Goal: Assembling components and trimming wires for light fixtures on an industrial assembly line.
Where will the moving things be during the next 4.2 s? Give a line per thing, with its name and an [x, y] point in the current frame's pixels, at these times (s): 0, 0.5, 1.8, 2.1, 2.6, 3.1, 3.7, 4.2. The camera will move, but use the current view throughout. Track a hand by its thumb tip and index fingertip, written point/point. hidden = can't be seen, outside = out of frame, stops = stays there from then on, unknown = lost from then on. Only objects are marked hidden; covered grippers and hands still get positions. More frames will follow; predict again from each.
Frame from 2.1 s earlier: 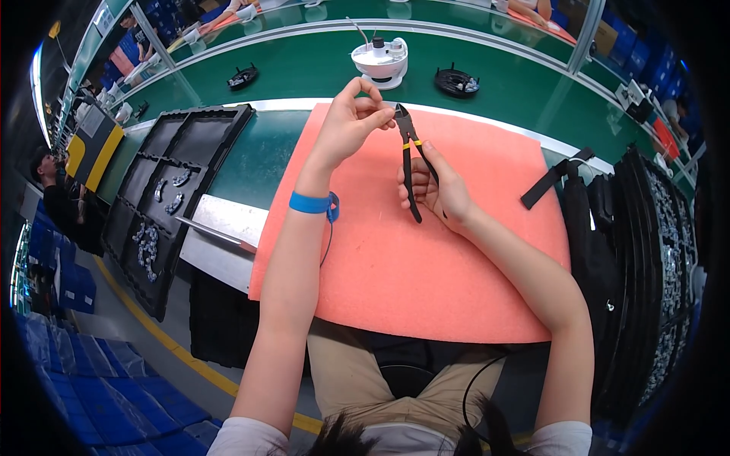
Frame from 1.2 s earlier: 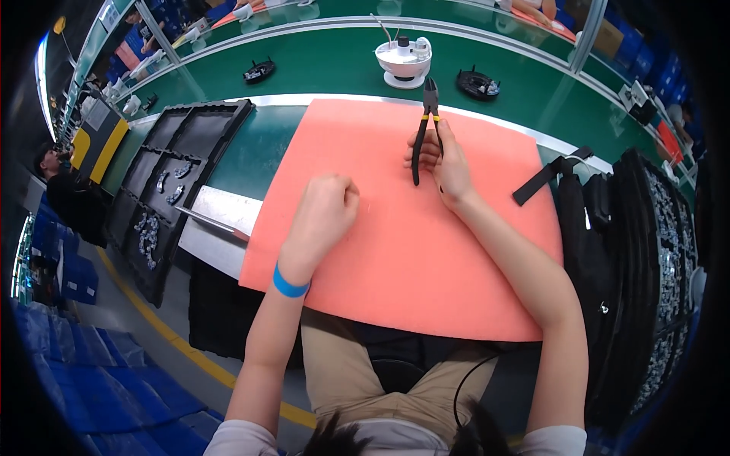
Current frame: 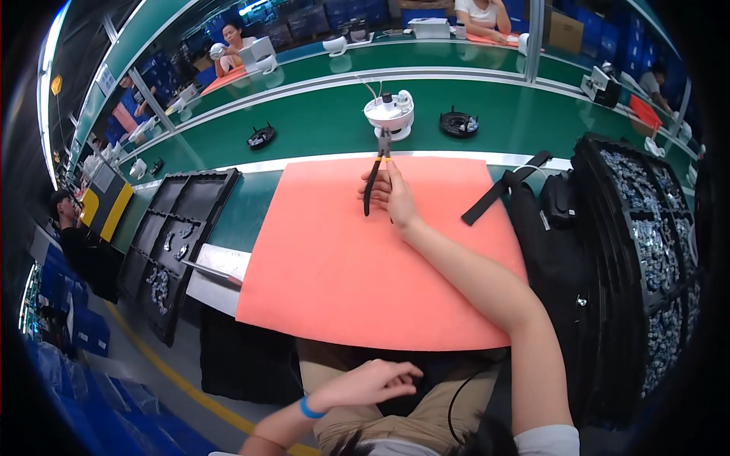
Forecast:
black and yellow cutting pliers: [383, 158] [448, 152] [433, 152] [447, 147] [458, 119] [420, 256] [421, 214] [376, 220]
white round housing with wires: [389, 115] [389, 115] [389, 115] [389, 115] [470, 113] [387, 216] [360, 250] [360, 250]
left hand: [408, 389]/[415, 372] [382, 149]/[383, 120] [281, 275]/[284, 256] [297, 268]/[298, 258] [303, 263]/[305, 256] [313, 273]/[312, 258] [350, 256]/[349, 246] [330, 226]/[324, 219]
right hand: [397, 159]/[368, 177] [453, 157]/[424, 158] [442, 154]/[417, 167] [425, 160]/[428, 161] [475, 124]/[468, 113] [439, 234]/[418, 226] [441, 217]/[436, 191] [404, 219]/[393, 192]

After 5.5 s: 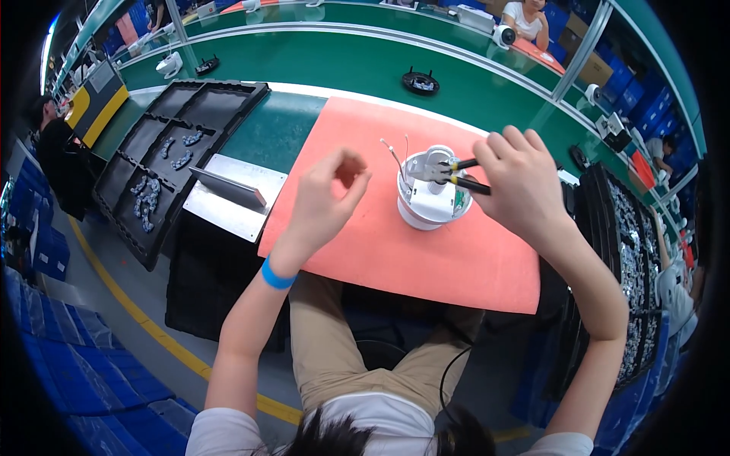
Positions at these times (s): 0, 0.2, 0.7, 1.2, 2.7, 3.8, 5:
black and yellow cutting pliers: [454, 172] [476, 223] [439, 247] [444, 235] [400, 154] stops
white round housing with wires: [433, 192] [433, 192] [432, 190] [436, 175] [582, 142] stops
left hand: [361, 178]/[356, 171] [359, 267]/[351, 261] [385, 307]/[387, 289] [370, 307]/[377, 302] [377, 270]/[372, 245] [246, 275]/[234, 263] [250, 290]/[232, 285]
right hand: [478, 182]/[486, 164] [485, 229]/[498, 206] [458, 224]/[452, 217] [454, 217]/[451, 210] [404, 164]/[414, 150] [396, 159]/[405, 151] [627, 207]/[628, 203]

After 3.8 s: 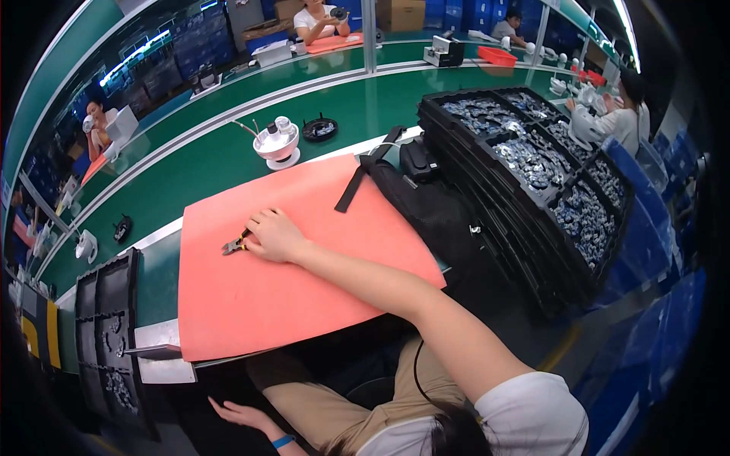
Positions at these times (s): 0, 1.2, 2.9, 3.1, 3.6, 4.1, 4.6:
white round housing with wires: hidden [588, 129] [587, 126] [575, 103] [311, 145] [213, 286] [212, 286]
left hand: [224, 404]/[209, 401] [243, 410]/[228, 415] [305, 350]/[297, 326] [306, 351]/[299, 328] [309, 350]/[281, 323] [212, 312]/[205, 306] [198, 313]/[213, 303]
right hand: [246, 243]/[252, 230] [487, 107]/[486, 103] [589, 128]/[589, 127] [579, 111]/[580, 101] [377, 160]/[366, 151] [237, 283]/[229, 270] [266, 263]/[253, 221]

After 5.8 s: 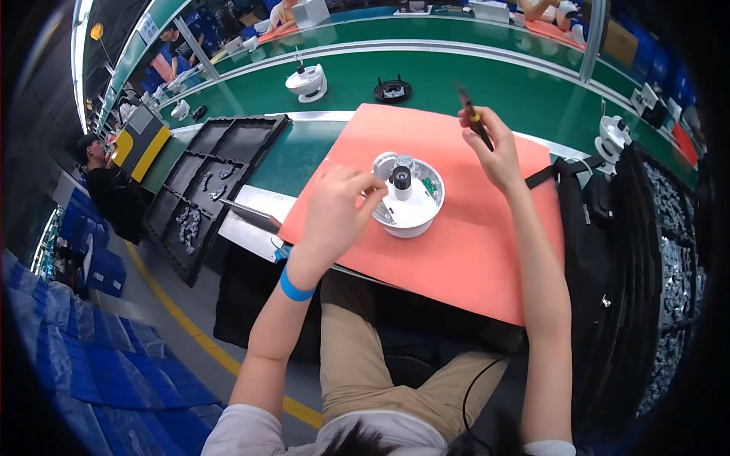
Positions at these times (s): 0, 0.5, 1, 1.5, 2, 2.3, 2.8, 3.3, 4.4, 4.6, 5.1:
black and yellow cutting pliers: [474, 119] [414, 182] [406, 198] [403, 196] [406, 199] [406, 197] [445, 140] [469, 148] [467, 156] stops
white round housing with wires: [406, 196] [402, 195] [401, 194] [401, 194] [400, 195] [402, 193] [401, 195] [401, 195] [400, 186] [400, 172] [462, 81]
left hand: [381, 194]/[378, 191] [356, 183]/[352, 183] [352, 185]/[345, 186] [354, 187]/[347, 186] [352, 188]/[347, 188] [349, 186]/[344, 188] [308, 200]/[309, 201] [390, 301]/[391, 297] [384, 282]/[364, 251] [387, 287]/[365, 256] [397, 296]/[372, 266]
right hand: [464, 131]/[465, 117] [436, 189]/[444, 156] [426, 206]/[446, 183] [421, 207]/[442, 182] [423, 213]/[438, 183] [419, 212]/[435, 185] [444, 160]/[467, 159] [470, 159]/[489, 153] [399, 226]/[396, 211] [415, 200]/[410, 184] [482, 103]/[483, 95]

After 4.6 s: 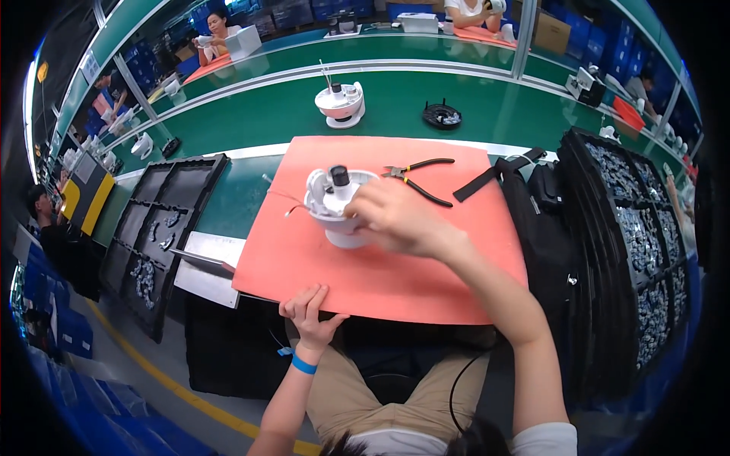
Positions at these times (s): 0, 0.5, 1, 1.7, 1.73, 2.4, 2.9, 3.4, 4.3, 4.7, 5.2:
black and yellow cutting pliers: [407, 174] [407, 174] [407, 174] [407, 174] [407, 174] [418, 175] [409, 206] [360, 149] [337, 169] [334, 170] [326, 172]
white round housing with wires: [343, 205] [416, 106] [526, 118] stops
white round housing with wires: [340, 104] [340, 104] [356, 103] [327, 210] [327, 210] [327, 210] [327, 210] [331, 210] [334, 210] [333, 209] [324, 209]
left hand: [350, 315]/[322, 289] [361, 322]/[331, 297] [364, 324]/[335, 299] [366, 317]/[338, 292] [365, 317]/[338, 292] [306, 257]/[299, 252] [301, 218]/[296, 210] [292, 183]/[289, 185] [295, 183]/[292, 186] [292, 184]/[289, 187] [271, 193]/[270, 193]
right hand: [362, 228]/[355, 213] [416, 120]/[416, 112] [373, 112]/[373, 109] [366, 230]/[351, 205] [369, 227]/[356, 196] [435, 174]/[439, 172] [426, 239]/[424, 198] [392, 152]/[366, 135] [362, 168]/[347, 155] [359, 165]/[347, 156] [349, 172]/[343, 160]

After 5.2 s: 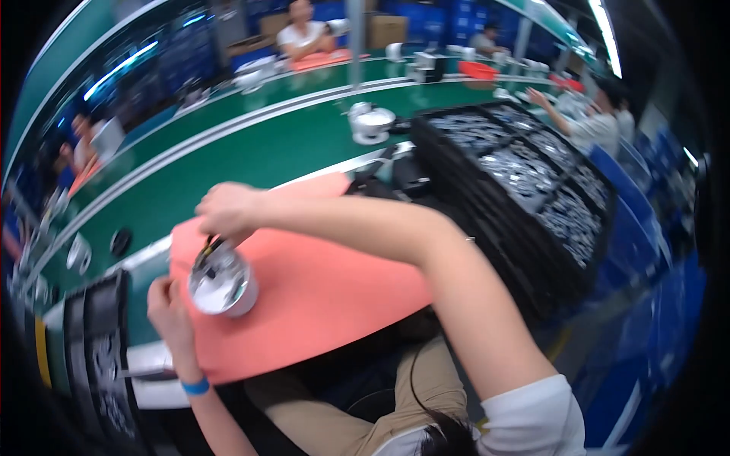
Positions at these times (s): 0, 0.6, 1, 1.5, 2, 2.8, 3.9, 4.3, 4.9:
black and yellow cutting pliers: [211, 246] [298, 239] stops
white round housing with wires: [222, 283] [222, 283] [226, 276] [227, 278] [237, 173] [302, 145] stops
left hand: [173, 284]/[172, 283] [209, 321]/[210, 324] [213, 320]/[214, 324] [212, 323]/[212, 325] [223, 324]/[221, 325] [223, 319]/[222, 322] [322, 366]/[318, 360] [262, 347]/[262, 341] [246, 314]/[223, 296]
right hand: [230, 238]/[221, 229] [296, 251]/[303, 226] [272, 316]/[248, 308] [259, 303]/[247, 297] [264, 183]/[258, 180] [255, 296]/[248, 290] stops

